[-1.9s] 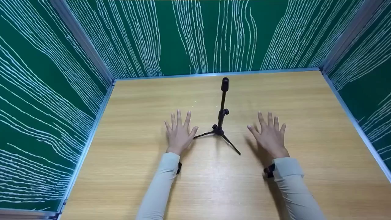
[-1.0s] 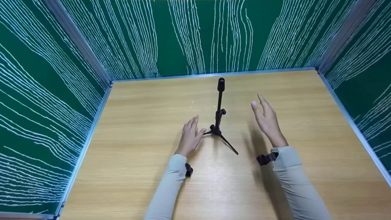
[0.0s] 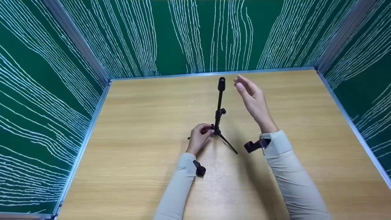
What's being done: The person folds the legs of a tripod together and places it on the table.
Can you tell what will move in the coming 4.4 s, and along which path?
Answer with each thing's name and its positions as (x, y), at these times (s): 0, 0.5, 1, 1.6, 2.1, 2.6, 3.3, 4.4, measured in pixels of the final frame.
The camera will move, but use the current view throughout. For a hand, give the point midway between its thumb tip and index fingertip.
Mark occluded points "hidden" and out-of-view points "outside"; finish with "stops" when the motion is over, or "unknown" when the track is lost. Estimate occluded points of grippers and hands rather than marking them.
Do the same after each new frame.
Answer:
right hand: (246, 79) (233, 76) (228, 79) stops

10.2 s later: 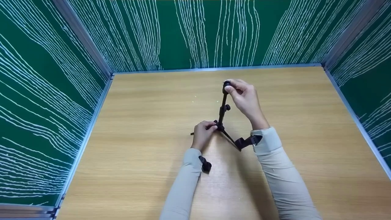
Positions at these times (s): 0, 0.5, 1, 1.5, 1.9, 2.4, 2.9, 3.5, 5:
right hand: (233, 83) (233, 84) (232, 85) (231, 92) (231, 94) (230, 96) (230, 98) stops

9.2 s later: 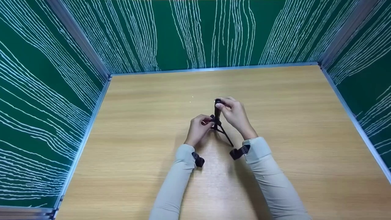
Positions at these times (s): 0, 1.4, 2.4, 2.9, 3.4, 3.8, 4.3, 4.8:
right hand: (224, 100) (224, 100) (224, 100) (222, 100) (222, 100) (223, 100) (228, 101) (230, 118)

